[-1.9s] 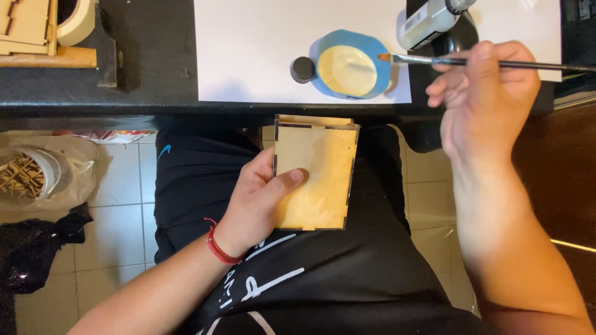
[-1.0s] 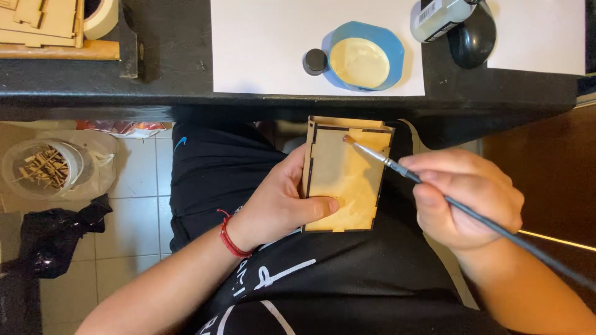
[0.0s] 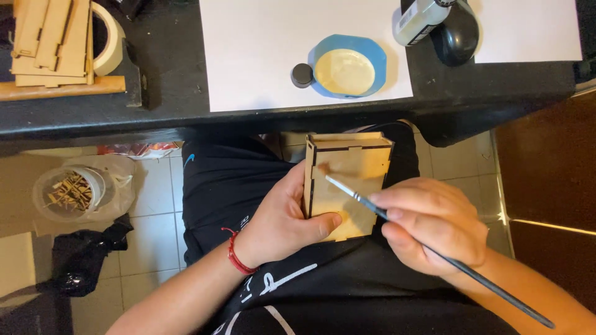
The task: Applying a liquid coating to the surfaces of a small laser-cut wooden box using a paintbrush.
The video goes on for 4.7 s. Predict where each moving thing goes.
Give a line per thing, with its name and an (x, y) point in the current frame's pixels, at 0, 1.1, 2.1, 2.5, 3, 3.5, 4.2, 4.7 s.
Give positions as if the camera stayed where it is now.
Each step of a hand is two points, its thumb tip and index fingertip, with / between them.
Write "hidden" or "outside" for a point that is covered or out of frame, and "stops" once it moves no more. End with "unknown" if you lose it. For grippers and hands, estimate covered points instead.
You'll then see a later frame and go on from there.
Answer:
small laser-cut wooden box: (346, 186) (352, 189) (352, 191) (351, 189) (360, 189) (357, 189) (354, 185) (350, 186)
black-handled paintbrush: (428, 246) (463, 229) (464, 264) (444, 296) (468, 235) (468, 257) (466, 256) (484, 262)
left hand: (342, 219)/(343, 170) (345, 223)/(348, 170) (322, 221)/(339, 155) (309, 178)/(340, 159) (317, 180)/(351, 157) (317, 178)/(353, 158) (314, 174)/(343, 155) (307, 173)/(334, 156)
right hand: (381, 231)/(390, 216) (394, 200)/(405, 199) (407, 238)/(419, 237) (386, 278)/(400, 270) (421, 221)/(442, 241) (423, 239)/(418, 220) (403, 241)/(431, 236) (413, 256)/(406, 228)

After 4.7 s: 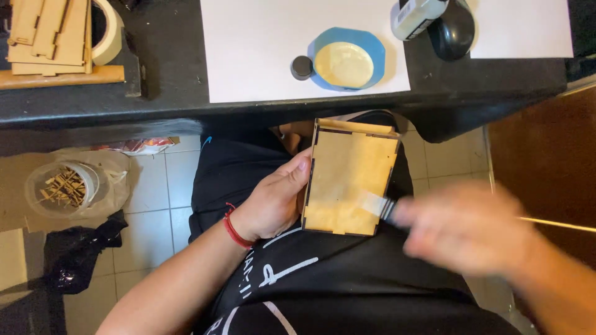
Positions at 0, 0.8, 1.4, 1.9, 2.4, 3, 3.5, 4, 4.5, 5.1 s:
small laser-cut wooden box: (349, 178) (353, 181) (353, 183) (354, 183) (347, 176) (350, 176) (343, 180) (341, 176) (343, 164) (348, 168)
black-handled paintbrush: (480, 249) (456, 236) (464, 222) (458, 214) (469, 249) (472, 258) (443, 63) (477, 50) (449, 215) (430, 264)
left hand: (307, 164)/(333, 148) (313, 168)/(347, 151) (313, 172)/(349, 154) (314, 172)/(349, 156) (308, 160)/(335, 143) (310, 162)/(336, 144) (303, 164)/(334, 151) (301, 160)/(325, 141) (300, 152)/(326, 132) (305, 155)/(330, 137)
right hand: (411, 245)/(404, 217) (396, 240)/(395, 207) (413, 209)/(425, 206) (405, 196)/(409, 183) (412, 235)/(405, 209) (429, 245)/(438, 234) (397, 53)/(400, 58) (468, 27)/(470, 49) (406, 215)/(410, 195) (382, 271)/(385, 249)

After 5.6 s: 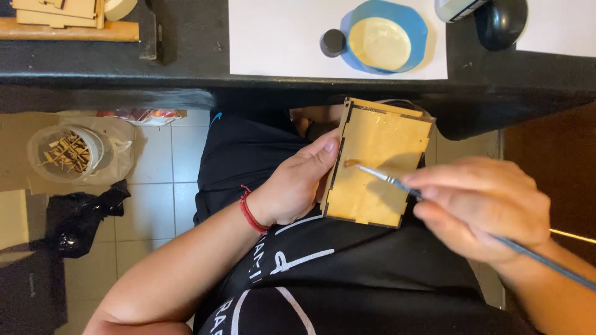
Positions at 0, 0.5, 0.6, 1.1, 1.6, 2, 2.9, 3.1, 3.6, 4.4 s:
black-handled paintbrush: (470, 222) (445, 280) (480, 253) (474, 274) (469, 290) (506, 252) (487, 275) (478, 271) (501, 279) (513, 242)
left hand: (336, 145)/(363, 130) (336, 146)/(363, 130) (335, 145)/(361, 130) (337, 145)/(363, 129) (338, 146)/(366, 131) (337, 144)/(366, 131) (342, 146)/(367, 132) (337, 143)/(362, 130) (342, 146)/(366, 132) (347, 152)/(376, 134)
right hand: (413, 211)/(428, 202) (387, 270)/(415, 257) (424, 243)/(442, 238) (421, 272)/(424, 243) (423, 282)/(448, 268) (458, 260)/(471, 247) (423, 270)/(433, 248) (411, 264)/(428, 242) (442, 275)/(455, 256) (470, 228)/(479, 220)

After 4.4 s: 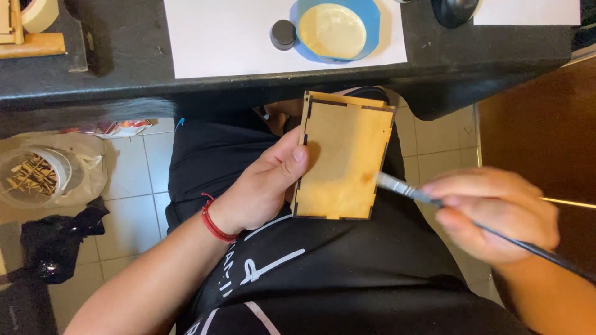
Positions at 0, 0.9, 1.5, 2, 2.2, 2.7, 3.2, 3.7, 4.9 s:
black-handled paintbrush: (480, 225) (534, 40) (513, 14) (488, 228) (472, 266) (486, 256) (461, 269) (474, 246) (478, 241)
left hand: (304, 151)/(337, 127) (303, 154)/(334, 127) (295, 151)/(329, 124) (292, 143)/(317, 126) (294, 142)/(321, 124) (295, 142)/(322, 122) (296, 148)/(326, 122) (298, 152)/(331, 120) (296, 151)/(341, 123)
right hand: (437, 215)/(446, 206) (469, 14)/(474, 31) outside/(482, 19) (444, 225)/(446, 213) (423, 262)/(434, 245) (452, 264)/(447, 242) (414, 259)/(420, 243) (422, 229)/(434, 226) (405, 222)/(416, 216)

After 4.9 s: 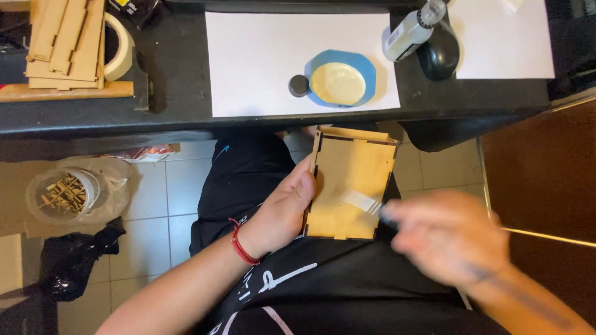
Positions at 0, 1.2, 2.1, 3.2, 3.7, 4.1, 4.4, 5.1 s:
small laser-cut wooden box: (349, 184) (338, 190) (300, 157) (95, 138) (161, 100) (209, 111) (217, 112) (253, 141)
black-handled paintbrush: (456, 256) (477, 177) (544, 242) hidden (393, 212) (415, 222) (405, 247) (431, 220)
left hand: (308, 177)/(345, 157) (296, 188)/(342, 164) (246, 155)/(279, 134) (45, 87)/(99, 49) (97, 73)/(171, 41) (148, 89)/(219, 74) (154, 93)/(223, 82) (202, 113)/(264, 119)
right hand: (397, 239)/(407, 235) (434, 178)/(435, 160) (592, 263)/(564, 240) unknown

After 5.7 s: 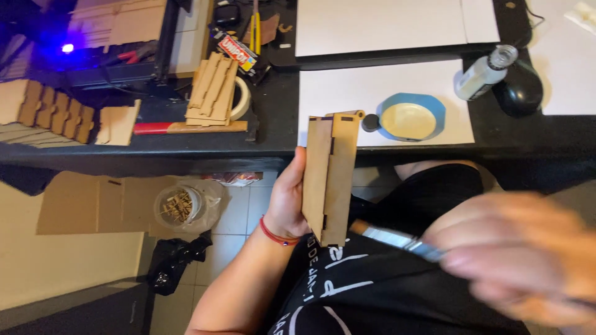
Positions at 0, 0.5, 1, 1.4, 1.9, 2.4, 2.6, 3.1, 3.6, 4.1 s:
small laser-cut wooden box: (332, 177) (324, 184) (328, 189) (345, 196) (355, 197) (356, 194) (358, 194) stops
black-handled paintbrush: (498, 274) (478, 96) (519, 88) (536, 107) (501, 167) (460, 279) (467, 298) (454, 310) (471, 279) (477, 262)
left hand: (298, 152)/(343, 158) (298, 168)/(327, 166) (301, 171)/(335, 171) (316, 174)/(355, 179) (328, 175)/(368, 184) (327, 172)/(370, 177) stops
right hand: (494, 280)/(461, 256) (446, 99)/(448, 98) (486, 88)/(485, 95) (528, 97)/(514, 105) (475, 164)/(471, 155) (437, 295)/(439, 266) (455, 316)/(450, 288) (438, 324)/(438, 302) (454, 305)/(448, 280) (469, 289)/(462, 261)

